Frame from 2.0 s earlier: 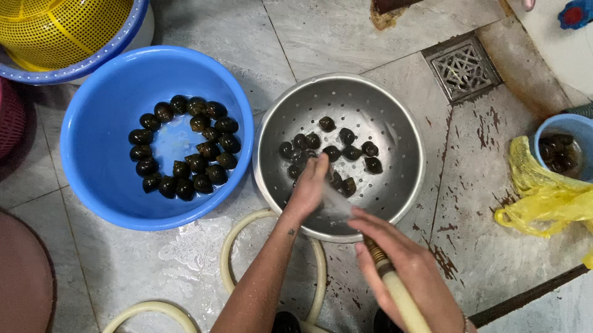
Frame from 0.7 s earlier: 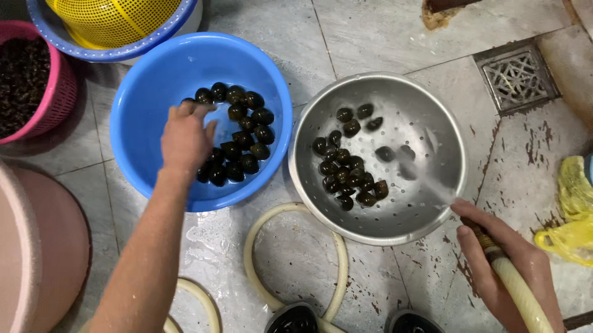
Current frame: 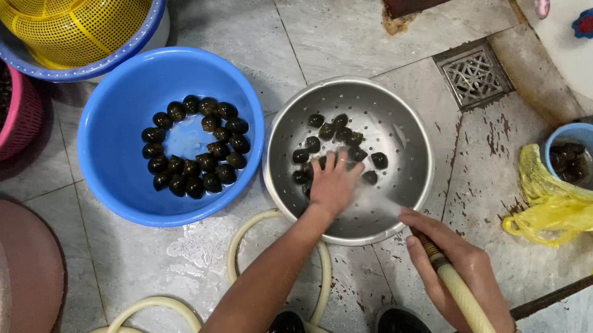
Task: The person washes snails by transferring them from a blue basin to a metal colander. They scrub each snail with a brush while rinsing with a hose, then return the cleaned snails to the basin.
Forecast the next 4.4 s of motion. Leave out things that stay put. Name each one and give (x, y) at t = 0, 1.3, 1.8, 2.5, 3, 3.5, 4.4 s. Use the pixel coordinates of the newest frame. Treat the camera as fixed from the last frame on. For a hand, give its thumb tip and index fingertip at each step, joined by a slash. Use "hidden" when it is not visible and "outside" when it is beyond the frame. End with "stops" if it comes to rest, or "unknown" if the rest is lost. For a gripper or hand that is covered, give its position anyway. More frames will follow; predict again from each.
cream hose with brass nozzle: (446, 272) (423, 280) (418, 281) (432, 276) (429, 276) (418, 282) (416, 278)
left hand: (367, 185)/(360, 170) (343, 160)/(342, 157) (334, 155)/(343, 184) (349, 157)/(347, 162) (333, 158)/(337, 156) (328, 154)/(339, 167) (335, 159)/(339, 169)
right hand: (411, 242)/(400, 218) (386, 246)/(375, 223) (382, 250)/(370, 223) (392, 244)/(384, 215) (390, 244)/(379, 219) (381, 249)/(368, 223) (380, 247)/(368, 220)

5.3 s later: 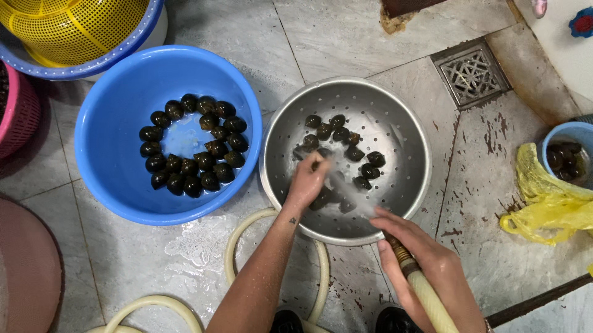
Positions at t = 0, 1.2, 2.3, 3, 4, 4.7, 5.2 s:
cream hose with brass nozzle: (415, 278) (399, 285) (401, 285) (409, 282) (404, 285) (405, 282) (435, 254)
small handful of dark snails: (317, 166) (321, 166) (326, 166) (325, 167) (327, 168) (332, 168) (170, 116)
left hand: (331, 156)/(327, 172) (333, 161)/(335, 160) (319, 146)/(340, 165) (345, 167)/(342, 167) (335, 156)/(340, 170) (333, 159)/(348, 152) (186, 117)/(185, 99)
right hand: (379, 243)/(367, 222) (365, 252)/(354, 230) (367, 250)/(355, 230) (373, 247)/(361, 225) (368, 250)/(356, 228) (370, 248)/(358, 228) (396, 226)/(388, 204)

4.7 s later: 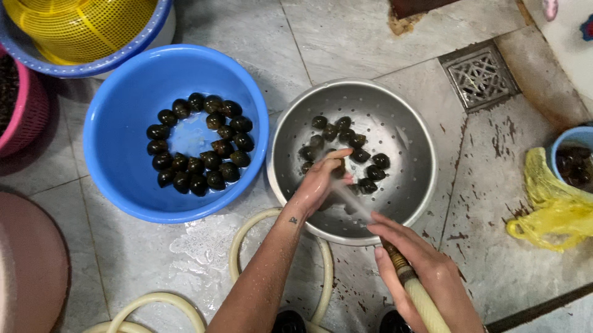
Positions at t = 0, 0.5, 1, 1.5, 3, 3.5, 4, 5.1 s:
cream hose with brass nozzle: (412, 285) (443, 258) (463, 258) (463, 260) (419, 285) stops
small handful of dark snails: (338, 169) (178, 114) (170, 138) (172, 140) hidden hidden hidden hidden
small handful of dark snails: hidden hidden hidden hidden (338, 179) (339, 174) (335, 172) (332, 166)
left hand: (340, 160)/(354, 153) (194, 116)/(193, 98) (183, 136)/(182, 134) (177, 146)/(182, 140) (335, 158)/(347, 178) (336, 163)/(340, 162) (328, 161)/(343, 169) (337, 167)/(341, 154)
right hand: (377, 250)/(365, 230) (404, 229)/(396, 206) (420, 224)/(411, 203) (423, 229)/(412, 207) (384, 251)/(372, 230) stops

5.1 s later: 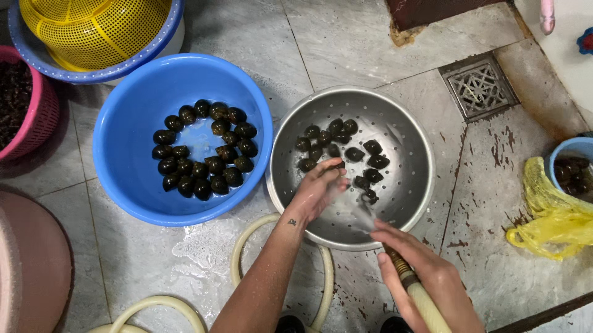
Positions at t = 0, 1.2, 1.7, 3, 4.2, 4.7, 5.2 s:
cream hose with brass nozzle: (415, 290) (414, 292) (430, 283) (416, 289) (420, 287) stops
left hand: (339, 174)/(342, 161) (329, 155)/(324, 161) (349, 183)/(337, 174) (340, 183)/(345, 172) (339, 190)/(345, 170) (338, 185)/(344, 171) (336, 190)/(346, 173)
right hand: (380, 256)/(368, 236) (380, 257)/(366, 235) (392, 250)/(383, 226) (380, 256)/(368, 234) (385, 253)/(373, 232) stops

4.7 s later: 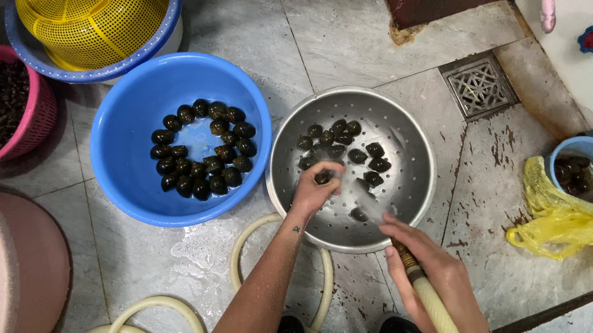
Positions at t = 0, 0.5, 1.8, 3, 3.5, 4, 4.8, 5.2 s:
cream hose with brass nozzle: (422, 284) (421, 284) (424, 289) (412, 293) (424, 288) (411, 295) (416, 291) (417, 289)
small handful of dark snails: (323, 177) (328, 177) (329, 181) (324, 174) (331, 179) (328, 183) (336, 182) (338, 180)
left hand: (337, 184)/(343, 170) (335, 189)/(345, 171) (342, 169)/(349, 161) (319, 155)/(330, 164) (329, 160)/(339, 179) (314, 158)/(345, 175) (337, 167)/(350, 171) (341, 166)/(344, 181)
right hand: (387, 250)/(377, 228) (385, 250)/(374, 227) (386, 252)/(375, 230) (378, 257)/(365, 233) (386, 252)/(376, 229) (378, 259)/(361, 237) (381, 256)/(371, 231) (382, 254)/(370, 230)

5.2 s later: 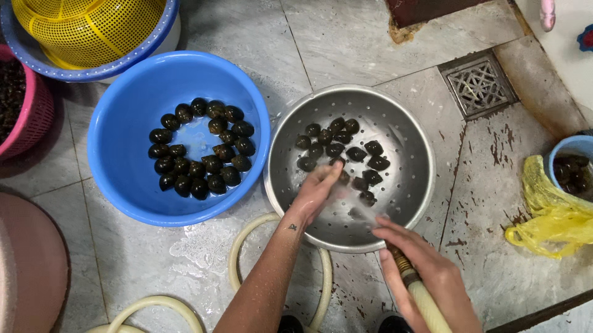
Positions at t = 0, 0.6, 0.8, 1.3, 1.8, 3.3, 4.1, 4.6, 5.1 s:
cream hose with brass nozzle: (416, 288) (415, 287) (416, 285) (410, 289) (415, 286) (439, 250) (461, 253) (463, 259) (466, 259)
small handful of dark snails: (337, 179) (333, 184) (331, 187) (336, 180) (336, 185) (186, 129) (170, 132) (177, 134) (170, 123)
left hand: (340, 164)/(343, 179) (333, 165)/(344, 179) (334, 166)/(349, 166) (344, 168)/(357, 169) (342, 167)/(350, 169) (198, 120)/(193, 124) (187, 135)/(177, 122) (181, 136)/(191, 132) (185, 133)/(183, 118)
right hand: (381, 253)/(369, 229) (379, 252)/(366, 231) (381, 252)/(371, 227) (375, 256)/(362, 233) (379, 252)/(368, 231) (405, 229)/(395, 207) (421, 221)/(414, 206) (423, 223)/(416, 206) (427, 228)/(418, 214)

